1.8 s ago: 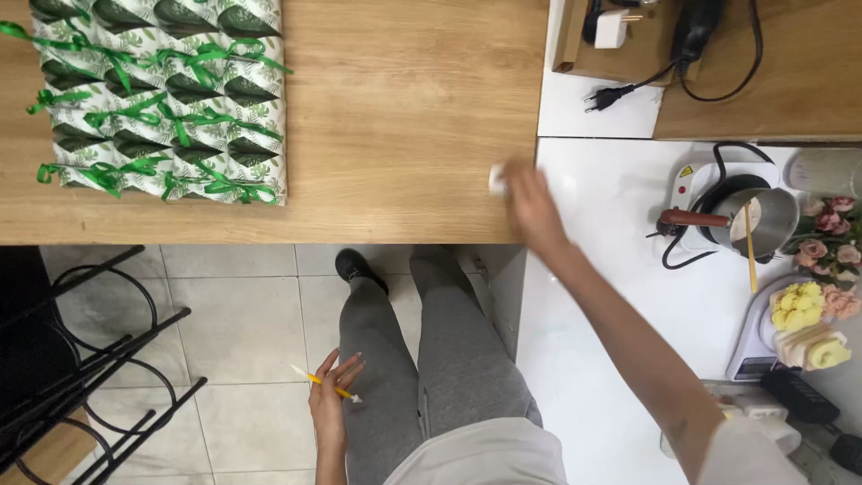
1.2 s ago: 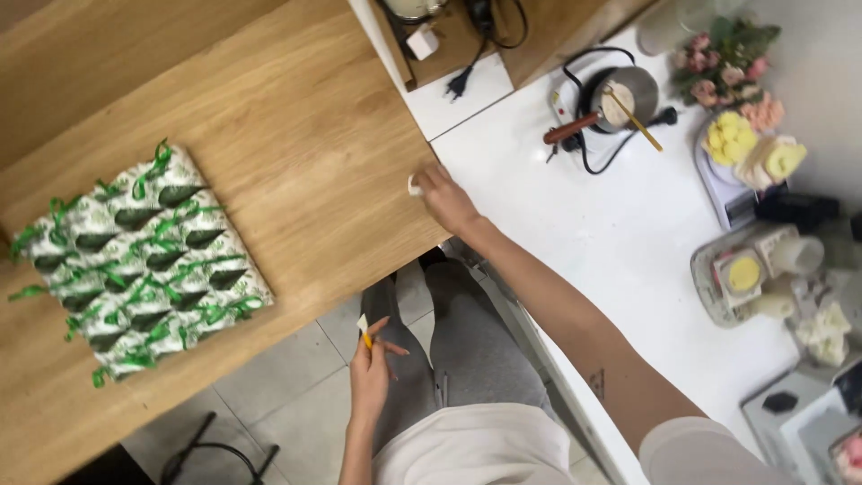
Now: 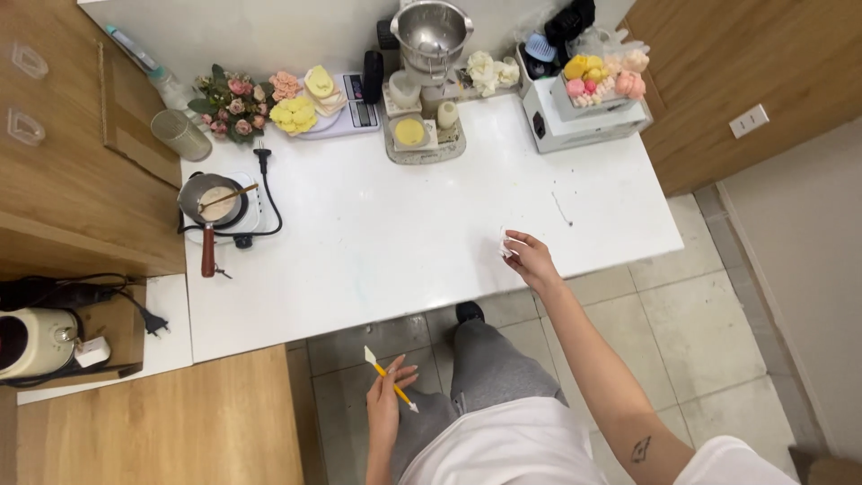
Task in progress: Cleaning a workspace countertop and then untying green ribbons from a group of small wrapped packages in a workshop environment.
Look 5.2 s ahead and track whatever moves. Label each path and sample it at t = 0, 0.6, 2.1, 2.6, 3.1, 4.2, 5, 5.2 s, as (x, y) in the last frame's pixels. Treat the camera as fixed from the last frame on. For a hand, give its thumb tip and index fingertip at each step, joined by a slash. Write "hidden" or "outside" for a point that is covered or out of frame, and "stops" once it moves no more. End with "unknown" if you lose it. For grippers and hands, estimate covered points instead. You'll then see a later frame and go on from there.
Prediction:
yellow-handled scraper tool: (391, 379) (446, 306) (442, 275) (455, 273) (496, 244) (645, 181) (575, 131) (561, 151)
small crumpled white tissue: (506, 248) (532, 86) (532, 86) (532, 86) (532, 86) (532, 86) (543, 89) (535, 87)
left hand: (388, 371)/(402, 358) (446, 295)/(452, 287) (450, 270)/(454, 261) (454, 260)/(459, 253) (495, 231)/(501, 226) (504, 223)/(502, 222) (511, 112)/(522, 100) (510, 122)/(513, 105)
right hand: (507, 243)/(506, 235) (538, 173)/(544, 173) (551, 135)/(556, 136) (533, 59)/(534, 53) (520, 221)/(508, 215) (649, 183)/(647, 179) (582, 140)/(578, 130) (572, 160)/(563, 149)

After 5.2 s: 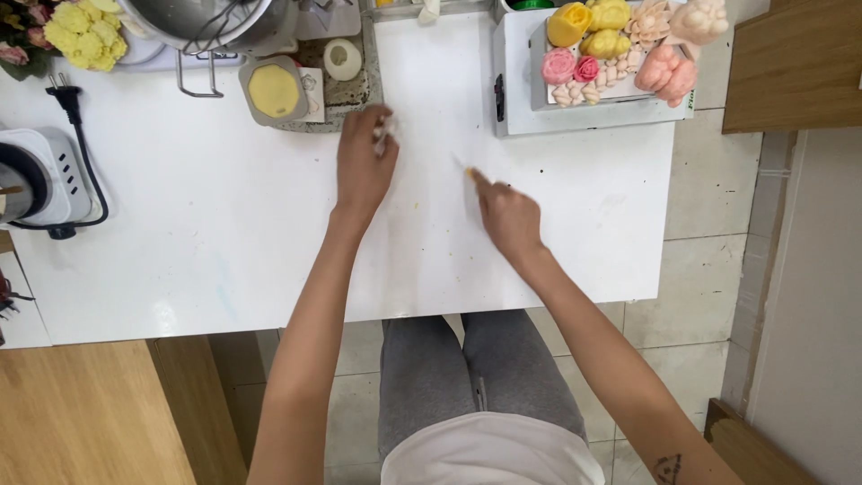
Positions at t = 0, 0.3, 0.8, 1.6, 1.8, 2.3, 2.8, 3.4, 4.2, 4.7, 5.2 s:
yellow-handled scraper tool: (471, 174) (482, 167) (406, 186) (363, 145) (353, 204) (356, 232) (344, 246) (357, 249) (427, 252) (345, 281) (360, 281)
small crumpled white tissue: (387, 131) (302, 289) (262, 340) (240, 361) (237, 364) (247, 366) (251, 379) (285, 378) (315, 372) (267, 344) (256, 358)
left hand: (388, 139)/(390, 114) (319, 287)/(310, 262) (291, 336)/(287, 310) (272, 352)/(275, 333) (272, 355)/(274, 335) (282, 358)/(283, 338) (285, 368)/(284, 349) (315, 364)/(314, 345) (334, 359)/(338, 338) (284, 334)/(291, 313) (277, 331)/(289, 314)
right hand: (484, 190)/(475, 170) (491, 185)/(486, 164) (422, 201)/(408, 183) (381, 152)/(366, 142) (365, 197)/(352, 193) (367, 227)/(359, 223) (353, 246)/(351, 241) (368, 249)/(362, 242) (436, 266)/(432, 251) (353, 296)/(346, 281) (364, 296)/(361, 279)

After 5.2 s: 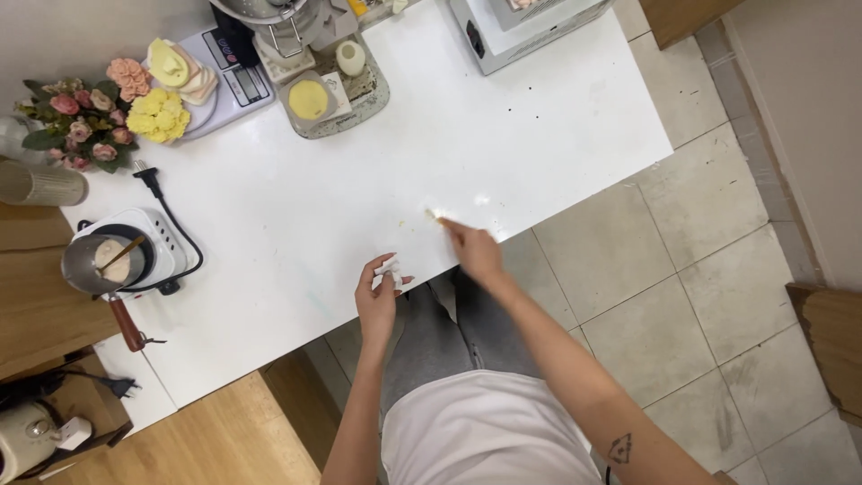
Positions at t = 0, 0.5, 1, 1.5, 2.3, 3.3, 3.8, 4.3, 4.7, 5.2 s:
yellow-handled scraper tool: (442, 221) (520, 205) (527, 191) (426, 244) (433, 239) (503, 159) (498, 188) (432, 224) (493, 139) (454, 143)
small crumpled white tissue: (388, 272) (377, 279) (378, 294) (387, 295) (381, 304) (366, 335) hidden hidden hidden (481, 418)
left hand: (386, 272)/(392, 255) (378, 280)/(384, 264) (377, 294)/(384, 279) (385, 298)/(393, 282) (379, 304)/(387, 291) (361, 337)/(367, 320) (588, 412)/(579, 402) unknown
right hand: (450, 233)/(442, 220) (529, 219)/(525, 206) (534, 203)/(528, 192) (442, 250)/(434, 239) (445, 253)/(437, 238) (504, 170)/(498, 159) (502, 199)/(495, 189) (448, 227)/(435, 216) (504, 147)/(493, 137) (466, 152)/(453, 145)

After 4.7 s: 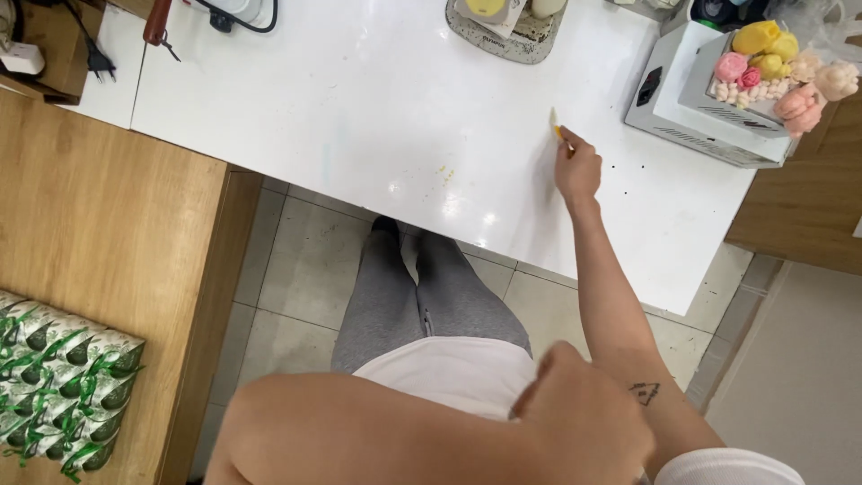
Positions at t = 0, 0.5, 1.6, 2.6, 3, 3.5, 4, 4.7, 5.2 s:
yellow-handled scraper tool: (559, 133) (527, 110) (482, 161) (456, 160) (492, 177) (487, 176) (491, 179) (498, 120) outside
small crumpled white tissue: hidden (392, 355) (365, 327) (351, 314) (359, 301) (359, 302) (355, 296) (357, 304) (330, 256)
left hand: (573, 446)/(552, 431) (386, 354)/(395, 355) (358, 325)/(364, 329) (344, 312)/(353, 316) (350, 298)/(358, 303) (352, 298)/(360, 302) (348, 294)/(355, 298) (349, 303)/(357, 305) (324, 260)/(337, 255)
right hand: (564, 147)/(560, 132) (531, 125)/(524, 111) (487, 176)/(480, 162) (471, 174)/(466, 160) (495, 196)/(496, 179) (492, 192)/(492, 176) (490, 194)/(489, 178) (503, 130)/(500, 125) (454, 4)/outside

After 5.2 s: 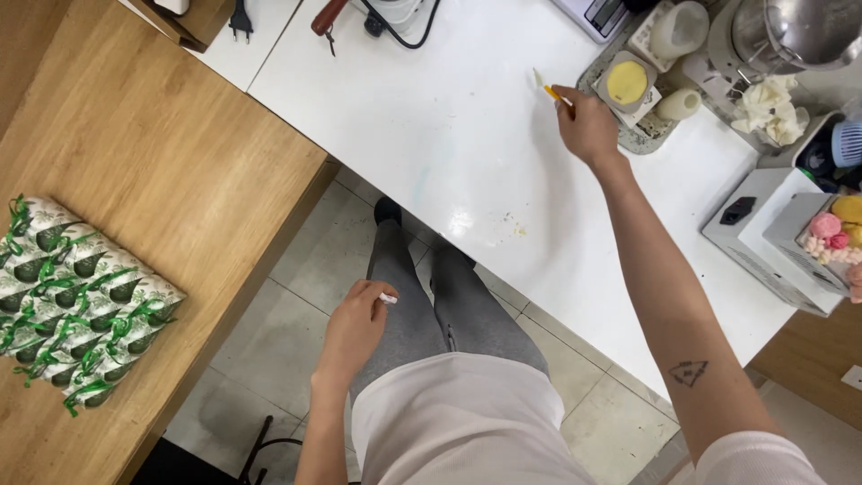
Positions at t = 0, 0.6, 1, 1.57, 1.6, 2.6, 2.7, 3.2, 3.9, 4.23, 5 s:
yellow-handled scraper tool: (552, 93) (465, 140) (453, 110) (477, 123) (488, 136) (379, 34) (376, 24) (372, 27) (368, 32) (358, 49) (383, 58)
small crumpled white tissue: (388, 298) (357, 252) (346, 262) (345, 271) (344, 270) (338, 271) (334, 272) (336, 267) (337, 271) stops
left hand: (382, 300)/(394, 297) (348, 253)/(360, 251) (340, 264)/(352, 261) (337, 273)/(349, 269) (337, 273)/(349, 269) (330, 273)/(341, 270) (326, 274)/(337, 272) (326, 271)/(337, 268) (329, 273)/(339, 271) stops
right hand: (560, 103)/(554, 89) (473, 135)/(464, 132) (462, 102)/(460, 100) (484, 117)/(487, 114) (490, 124)/(491, 121) (392, 37)/(390, 38) (383, 23)/(386, 27) (381, 28)/(379, 36) (375, 30)/(374, 36) (370, 45)/(365, 44) (390, 65)/(382, 55)

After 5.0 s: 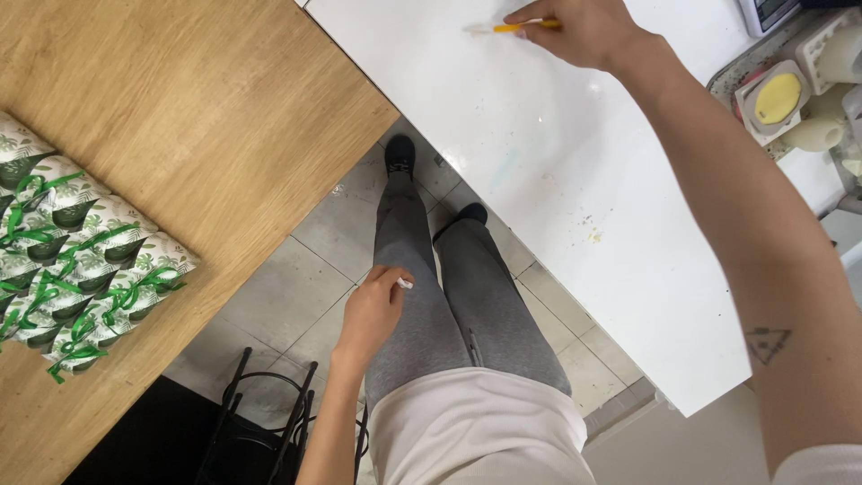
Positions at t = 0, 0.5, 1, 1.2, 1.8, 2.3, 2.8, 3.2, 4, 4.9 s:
yellow-handled scraper tool: (513, 27) (483, 92) (529, 180) (482, 103) (558, 199) (564, 304) (594, 336) (562, 341) (428, 341) outside
small crumpled white tissue: (404, 283) (406, 282) (404, 291) (413, 288) (431, 258) (524, 252) (546, 280) (443, 282) (392, 284) (435, 321)
left hand: (396, 285)/(406, 283) (397, 287)/(409, 282) (397, 294)/(409, 291) (405, 291)/(417, 287) (424, 260)/(439, 245) (519, 261)/(529, 238) (536, 283)/(545, 268) (439, 292)/(442, 271) (380, 292)/(379, 273) (430, 323)/(435, 311)
right hand: (522, 41)/(512, 23) (500, 95)/(496, 89) (534, 171)/(528, 170) (503, 112)/(495, 106) (579, 202)/(550, 204) (579, 328)/(579, 310) (607, 355)/(608, 340) (577, 357)/(569, 341) (453, 355)/(443, 338) outside

